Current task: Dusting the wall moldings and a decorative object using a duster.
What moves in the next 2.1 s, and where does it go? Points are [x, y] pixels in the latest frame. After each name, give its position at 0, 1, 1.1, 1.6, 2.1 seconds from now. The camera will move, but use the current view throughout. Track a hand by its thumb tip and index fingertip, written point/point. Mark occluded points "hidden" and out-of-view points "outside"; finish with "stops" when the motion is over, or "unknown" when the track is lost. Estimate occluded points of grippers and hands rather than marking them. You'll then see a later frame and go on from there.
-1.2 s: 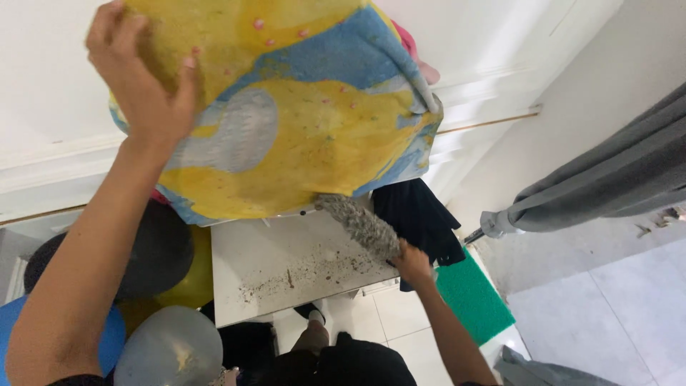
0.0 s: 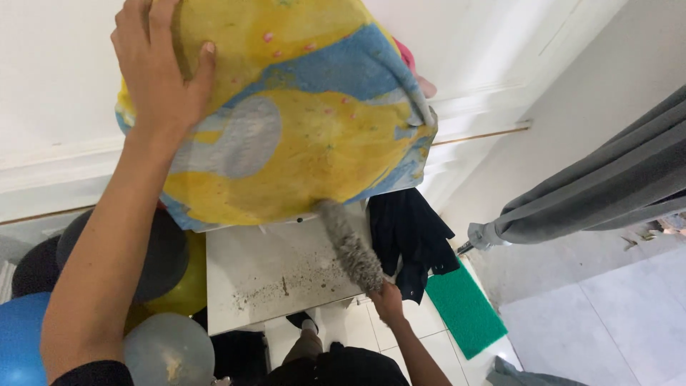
gray fluffy duster: [353, 252] [307, 168] [340, 130] [321, 128] [394, 125]
left hand: [213, 48]/outside [293, 187]/[287, 165] [288, 176]/[283, 156] [198, 51]/[173, 3] [155, 0]/outside
right hand: [370, 291]/[378, 286] [346, 206]/[347, 189] [336, 189]/[336, 181] [324, 182]/[319, 183] [369, 180]/[363, 186]

